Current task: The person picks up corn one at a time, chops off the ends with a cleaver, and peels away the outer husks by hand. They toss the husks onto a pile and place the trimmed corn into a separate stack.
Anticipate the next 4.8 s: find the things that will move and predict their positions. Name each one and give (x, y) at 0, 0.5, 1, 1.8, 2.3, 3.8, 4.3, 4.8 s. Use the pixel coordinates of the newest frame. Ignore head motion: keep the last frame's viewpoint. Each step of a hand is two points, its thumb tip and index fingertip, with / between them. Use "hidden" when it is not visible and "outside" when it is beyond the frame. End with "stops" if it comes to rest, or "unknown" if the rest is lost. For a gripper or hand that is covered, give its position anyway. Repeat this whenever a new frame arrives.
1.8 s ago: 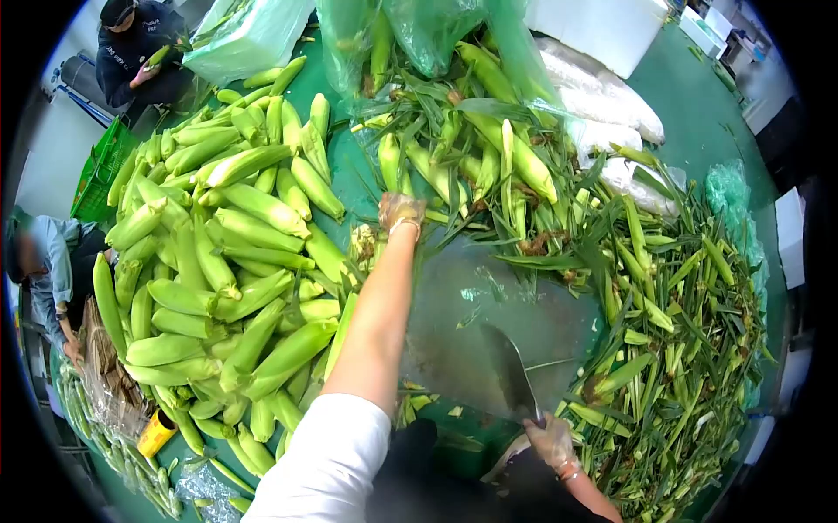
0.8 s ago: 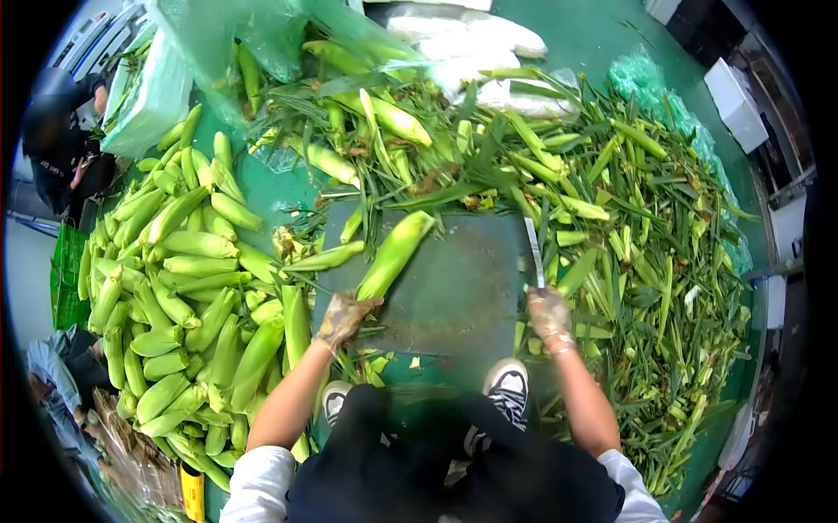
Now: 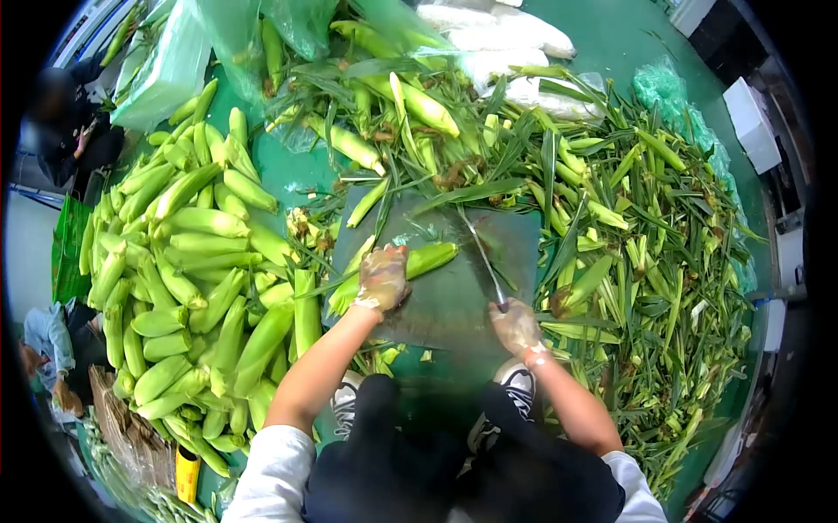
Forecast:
steel cleaver: (481, 255) (486, 245) (421, 222) (518, 239) (514, 247) (557, 256) (525, 277) (531, 194)
green ear of corn: (399, 271) (285, 285) hidden hidden hidden hidden hidden hidden
pale green ear of corn: (350, 144) (350, 144) (350, 144) (403, 259) (417, 256) hidden hidden hidden
green ear of corn: (422, 105) (422, 105) (422, 105) (422, 105) (422, 105) (422, 106) (456, 233) (399, 294)
left hand: (402, 278)/(400, 253) (271, 300)/(276, 289) (229, 232)/(219, 210) (403, 269)/(402, 241) (426, 251)/(415, 238) (446, 114)/(424, 122) (440, 263)/(422, 228) (415, 301)/(405, 284)
right hand: (495, 301)/(506, 306) (490, 315)/(504, 317) (438, 276)/(442, 278) (535, 309)/(542, 308) (512, 304)/(522, 310) (562, 314)/(566, 318) (540, 352)/(552, 352) (504, 306)/(516, 310)

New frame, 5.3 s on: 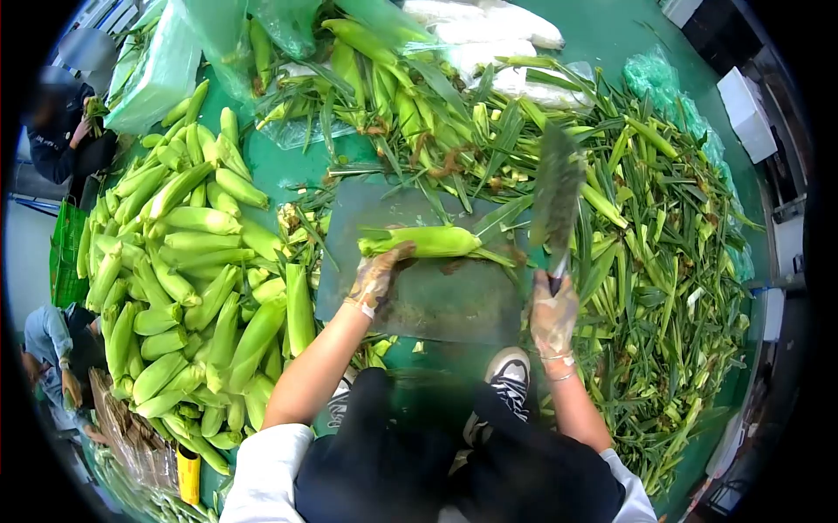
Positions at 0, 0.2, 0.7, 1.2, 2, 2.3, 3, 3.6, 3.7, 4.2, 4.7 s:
steel cleaver: (558, 196) (536, 220) (468, 240) (434, 246) (434, 246) (434, 246) (481, 238) (488, 233) (509, 241) (479, 239) (560, 180)
green ear of corn: (422, 242) (419, 246) (351, 282) (350, 283) (366, 279) (343, 275) hidden hidden hidden hidden hidden
green ear of corn: hidden hidden hidden (338, 78) (338, 78) (338, 78) (338, 78) (353, 95) (351, 166) (423, 262) (374, 270)
left hand: (409, 251)/(405, 236) (395, 249)/(396, 237) (365, 299)/(351, 271) (363, 304)/(342, 267) (328, 261)/(335, 262) (296, 256)/(306, 260) (271, 159)/(276, 144) (358, 133)/(350, 133) (343, 220)/(336, 219) (383, 297)/(383, 285) (452, 272)/(429, 249)
right hand: (536, 275)/(541, 284) (507, 293)/(514, 299) (460, 290)/(467, 282) (365, 279)/(371, 293) (423, 290)/(422, 303) (400, 296)/(403, 295) (501, 318)/(517, 301) (515, 298)/(526, 286) (520, 308)/(529, 301) (491, 295)/(503, 298) (560, 247)/(562, 258)

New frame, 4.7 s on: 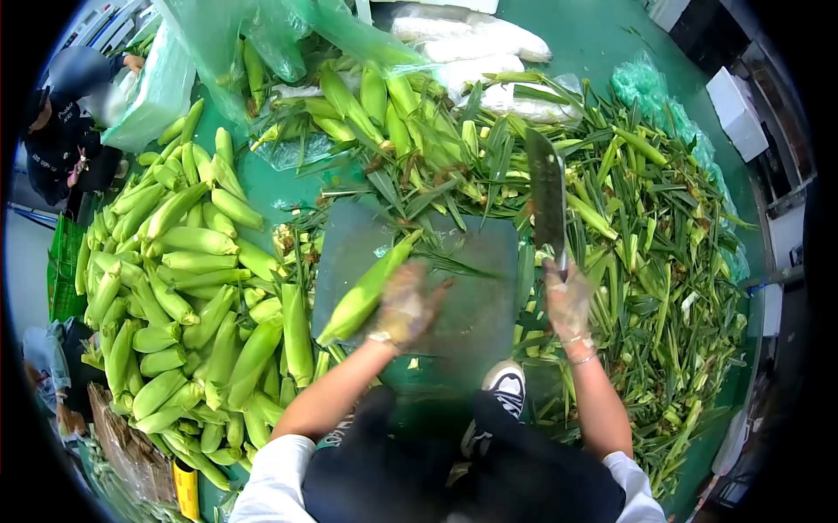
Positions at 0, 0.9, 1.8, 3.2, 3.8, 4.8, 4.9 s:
steel cleaver: (547, 196) (472, 225) (406, 205) (496, 277) (492, 243) (485, 244) (515, 240)
green ear of corn: (367, 290) (385, 316) (411, 310) hidden hidden hidden hidden
green ear of corn: (347, 105) (347, 105) (347, 105) (336, 109) (418, 273) (338, 276) (239, 299)
left hand: (443, 290)/(420, 268) (404, 316)/(378, 306) (415, 343)/(410, 292) (348, 142)/(346, 149) (379, 302)/(370, 299) (333, 307)/(320, 281) (257, 322)/(239, 298)
right hand: (548, 262)/(551, 273) (477, 283)/(490, 291) (412, 266)/(414, 265) (512, 329)/(522, 328) (496, 296)/(502, 296) (494, 288)/(500, 294) (519, 283)/(524, 294)

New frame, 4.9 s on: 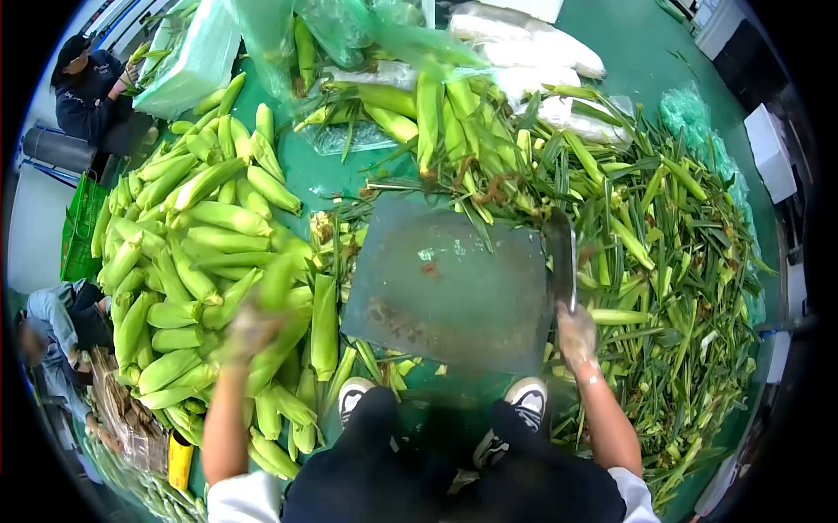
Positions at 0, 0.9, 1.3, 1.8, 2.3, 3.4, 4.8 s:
steel cleaver: (562, 259) (548, 295) (523, 313) (547, 278) (507, 263) (591, 178) (513, 290)
green ear of corn: (428, 115) (428, 115) (435, 92) (440, 253) (452, 273) (462, 268) hidden
left hand: (290, 315)/(272, 286) (418, 169)/(410, 163) (438, 138)/(419, 134) (390, 294)/(380, 278) (410, 310)/(389, 300) (452, 289)/(430, 257) (460, 135)/(450, 131)
right hand: (561, 303)/(563, 314) (549, 353)/(549, 353) (530, 369)/(539, 370) (551, 333)/(558, 339) (520, 302)/(529, 315) (578, 271)/(584, 280) (525, 343)/(539, 347)

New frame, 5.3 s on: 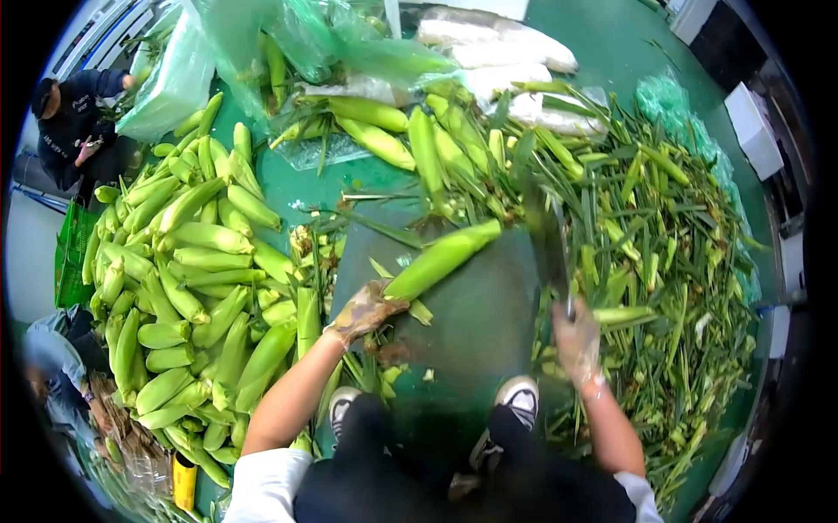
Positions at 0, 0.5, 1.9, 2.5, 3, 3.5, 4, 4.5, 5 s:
steel cleaver: (553, 235) (565, 280) (379, 242) (368, 240) (440, 289) (594, 251) (506, 211) (524, 183) (501, 271)
green ear of corn: (443, 259) (435, 278) (326, 271) (315, 324) hidden hidden hidden hidden hidden
green ear of corn: (426, 154) (426, 154) (426, 154) (426, 154) (426, 154) (418, 163) (432, 285) (425, 283) (345, 284)
left hand: (409, 305)/(405, 293) (402, 320)/(407, 313) (316, 271)/(332, 253) (307, 349)/(298, 307) (207, 231)/(192, 208) (425, 191)/(425, 198) (403, 322)/(404, 320) (440, 298)/(419, 271) (335, 317)/(317, 281)
right hand: (554, 308)/(558, 312) (559, 320)/(563, 328) (388, 299)/(402, 300) (355, 286)/(352, 285) (461, 349)/(460, 350) (611, 321)/(624, 311) (513, 282)/(527, 279) (534, 262)/(545, 265) (515, 316)/(522, 318)

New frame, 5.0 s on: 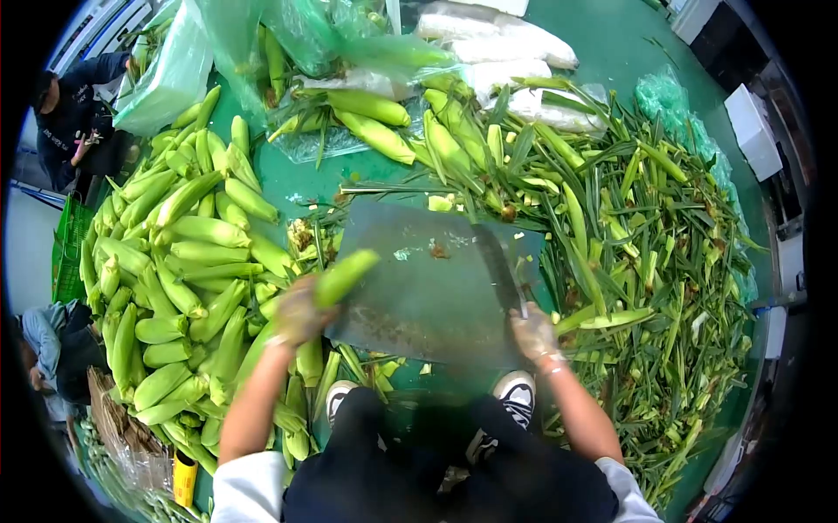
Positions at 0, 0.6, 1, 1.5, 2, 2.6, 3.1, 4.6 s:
steel cleaver: (499, 265) (538, 273) (542, 286) (564, 120) (554, 238) (577, 228) (626, 198) (401, 283)
green ear of corn: (445, 146) (447, 144) (429, 196) (407, 260) (466, 277) (397, 253) (464, 288) (128, 253)
ear of corn with brown silk: (465, 131) (465, 131) (455, 143) (448, 190) stops
left hand: (333, 311)/(315, 275) (474, 167)/(453, 167) (431, 237)/(440, 234) (374, 317)/(369, 282) (419, 306)/(416, 295) (418, 284)/(440, 289) (448, 309)/(439, 285) (127, 264)/(114, 247)
right hand: (513, 311)/(520, 313) (546, 317)/(551, 315) (544, 329)/(547, 330) (531, 237)/(539, 228) (543, 297)/(551, 298) (577, 281)/(582, 287) (573, 288)/(572, 295) (430, 331)/(443, 332)

